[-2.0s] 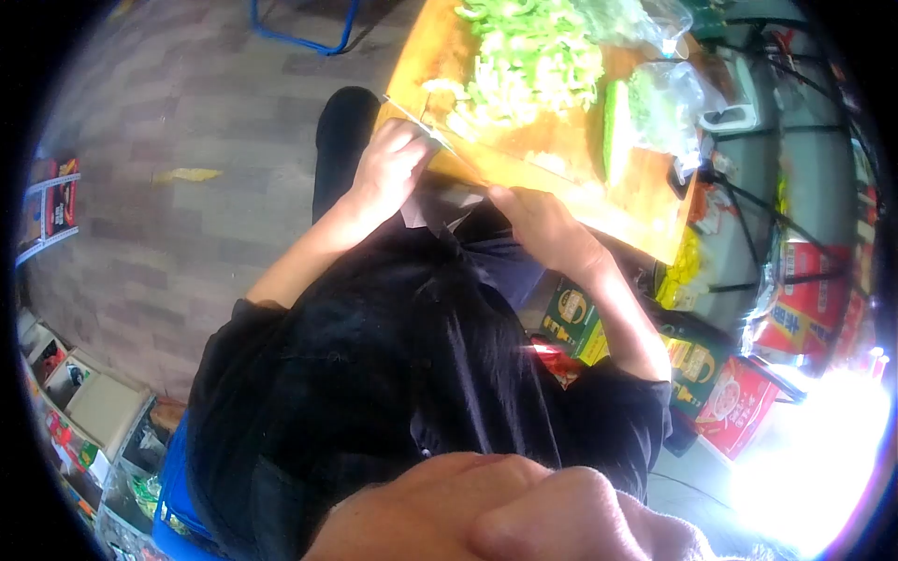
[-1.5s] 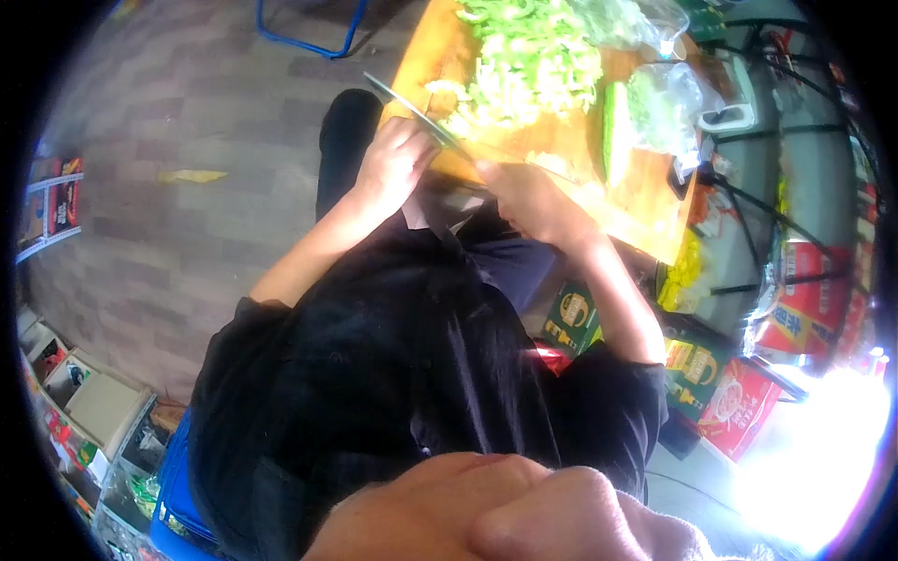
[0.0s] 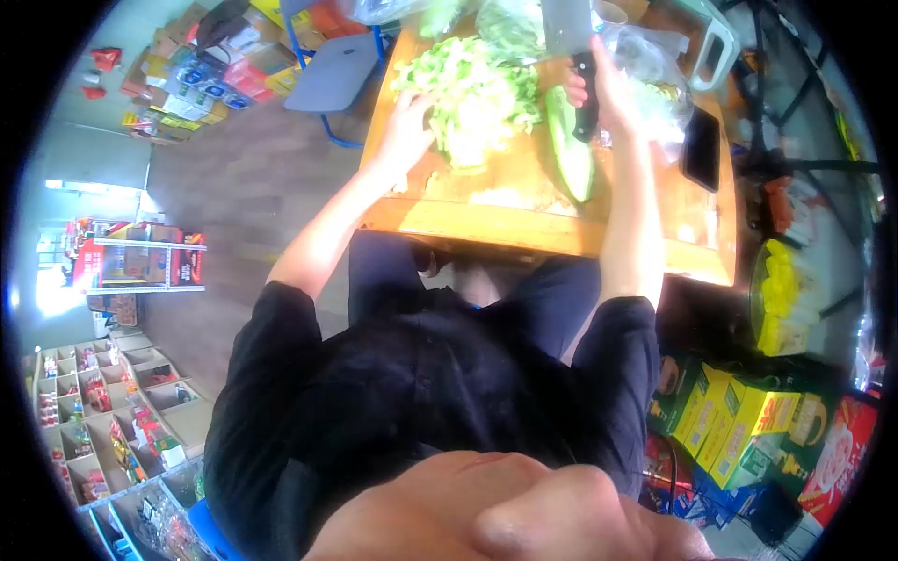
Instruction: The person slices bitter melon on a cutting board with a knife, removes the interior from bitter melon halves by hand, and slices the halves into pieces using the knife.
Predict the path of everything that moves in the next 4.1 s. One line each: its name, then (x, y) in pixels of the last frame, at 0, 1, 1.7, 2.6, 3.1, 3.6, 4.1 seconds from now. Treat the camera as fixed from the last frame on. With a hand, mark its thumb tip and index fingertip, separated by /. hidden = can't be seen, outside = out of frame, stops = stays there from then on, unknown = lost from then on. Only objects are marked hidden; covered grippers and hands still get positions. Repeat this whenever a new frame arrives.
cleaver with black handle: (572, 42) (599, 49) (612, 45) (615, 138) (608, 137) (609, 140) (619, 142)
left hand: (432, 127)/(439, 96) (466, 175)/(455, 127) (553, 101)/(566, 103) (55, 275)/(42, 252) (66, 297)/(51, 279) (65, 282)/(48, 262) (459, 146)/(478, 134)
right hand: (591, 36)/(569, 65) (619, 44)/(588, 72) (622, 47)/(598, 73) (635, 166)/(595, 193) (631, 166)/(597, 190) (630, 160)/(597, 185) (635, 173)/(593, 186)

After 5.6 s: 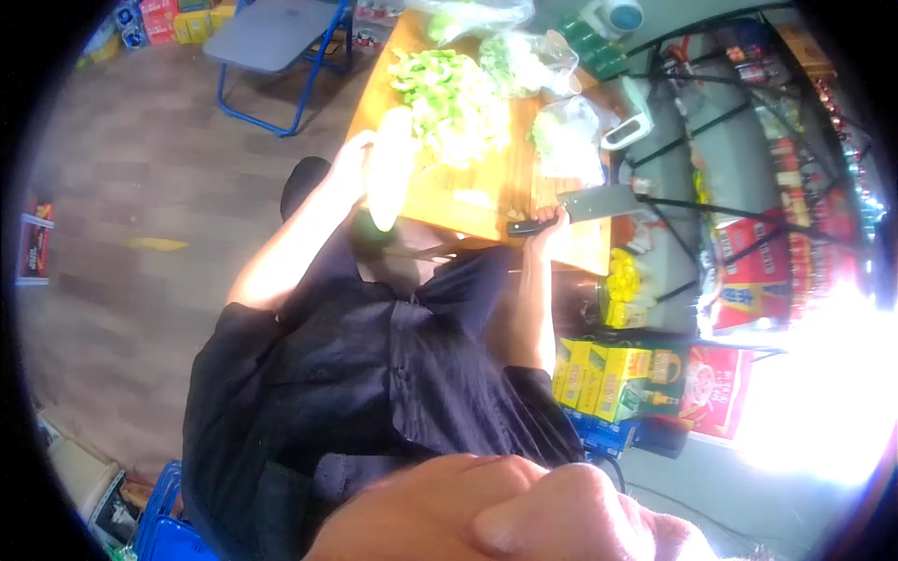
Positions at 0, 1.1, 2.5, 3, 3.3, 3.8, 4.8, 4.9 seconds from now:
cleaver with black handle: (586, 206) (570, 187) (576, 189) (583, 191) (523, 174) (528, 180) stops
bitter melon half: (390, 168) (404, 186) (399, 184) (389, 177) stops
right hand: (562, 204)/(557, 210) (549, 194)/(550, 202) (550, 196)/(550, 203) (549, 212)/(545, 221) (523, 218)/(525, 219) (564, 195)/(569, 185) (655, 268)/(634, 238) (665, 282)/(648, 250)

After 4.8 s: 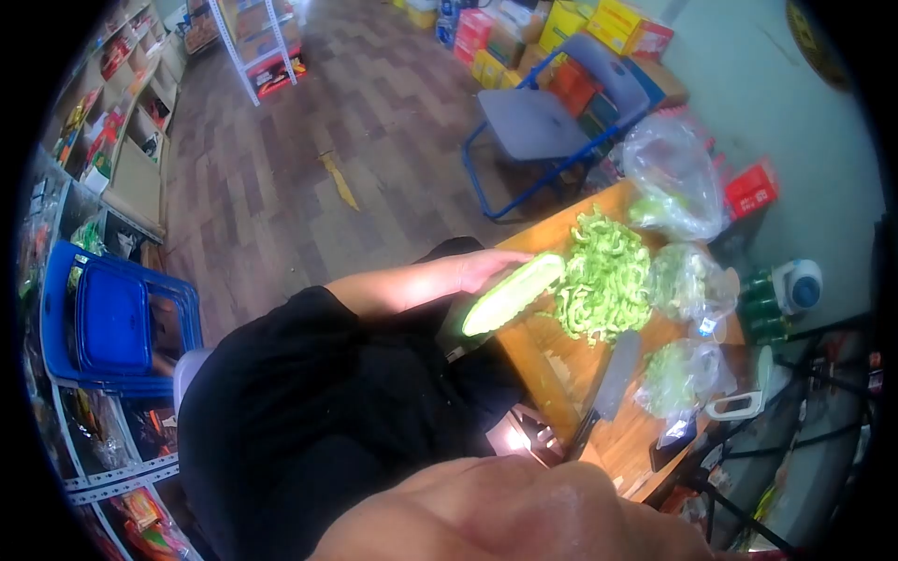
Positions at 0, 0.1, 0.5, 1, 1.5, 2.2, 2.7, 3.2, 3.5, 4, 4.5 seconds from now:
cleaver with black handle: (612, 384) (612, 384) (612, 384) (612, 384) (631, 383) (580, 319) (563, 312) (586, 306) (598, 301) (554, 310) (555, 294)
bitter melon half: (514, 293) (513, 293) (514, 295) (515, 297) (512, 290) (514, 293) (546, 286) (549, 282) (552, 281) hidden hidden
left hand: (531, 258)/(551, 278) (529, 257)/(549, 276) (529, 256)/(549, 274) (527, 259)/(545, 276) (521, 262)/(539, 275) (531, 275)/(535, 282) (527, 305)/(554, 287) (524, 296)/(554, 287) (524, 295)/(554, 282) (530, 298)/(546, 289) (529, 302)/(546, 294)
right hand: (609, 484)/(610, 434) (608, 507)/(615, 457) (535, 559)/outside (585, 413)/(601, 426) (610, 420)/(611, 431) (584, 365)/(582, 370) (565, 361)/(566, 369) (601, 332)/(579, 358) (605, 337)/(585, 367) (564, 348)/(564, 364) (562, 352)/(565, 335)

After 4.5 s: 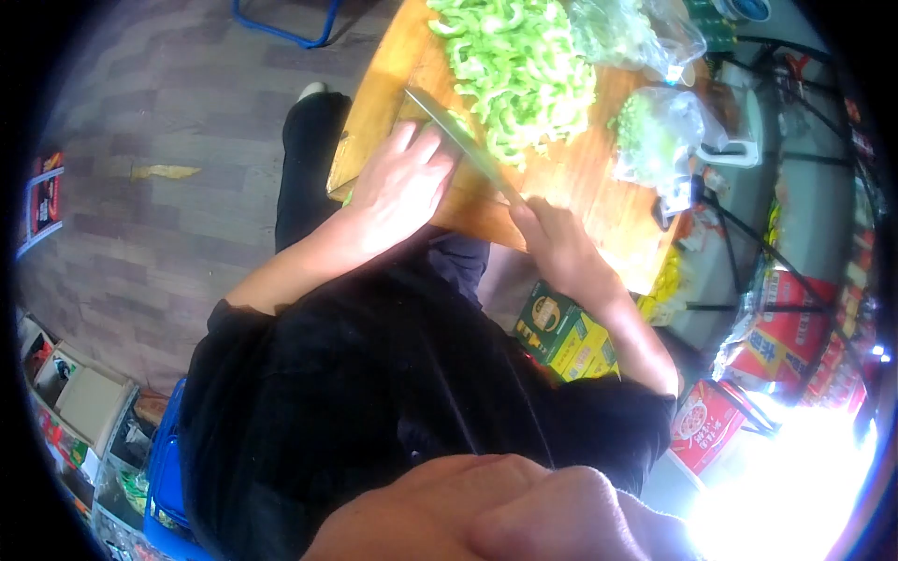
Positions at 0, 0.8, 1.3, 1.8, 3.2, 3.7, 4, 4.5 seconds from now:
cleaver with black handle: (467, 147) (459, 138) (484, 172) (465, 159) (419, 129) (481, 171) (474, 161) (454, 132)
right hand: (526, 229)/(517, 206) (504, 213)/(505, 192) (544, 250)/(536, 230) (519, 213)/(527, 237) (471, 181)/(480, 190) (528, 247)/(529, 228) (530, 240)/(524, 212) (504, 182)/(511, 208)

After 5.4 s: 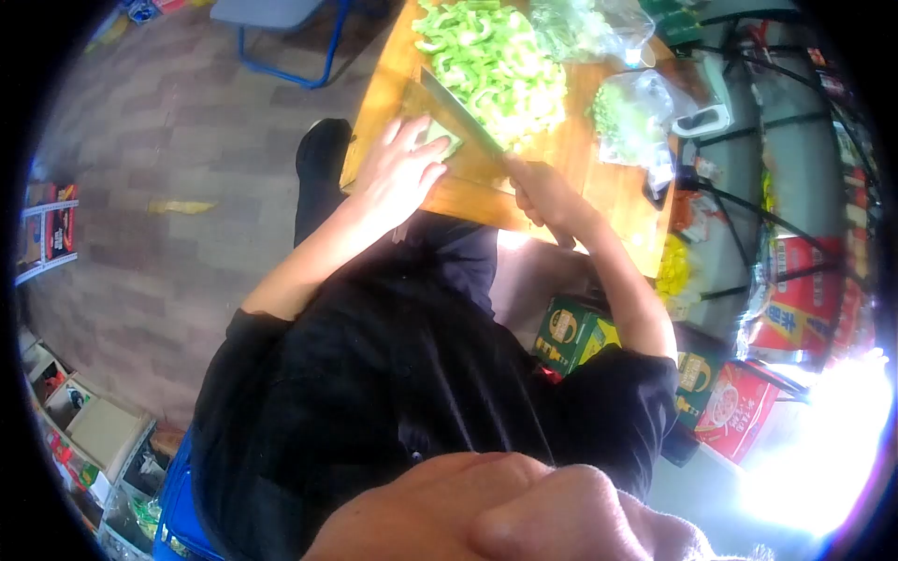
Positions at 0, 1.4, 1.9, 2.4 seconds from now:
cleaver with black handle: (467, 129) (501, 78) (616, 53) (635, 73)
bitter melon half: (436, 142) (429, 142) (441, 139) (417, 166)
pile of bitter melon slices: (494, 70) (495, 68) (529, 79) (527, 86)
left hand: (441, 166)/(445, 141) (439, 171)/(450, 146) (463, 152)/(473, 118) (510, 91)/(539, 55)
right hand: (507, 165)/(506, 192) (537, 118)/(539, 143) (630, 84)/(600, 106) (646, 98)/(616, 113)

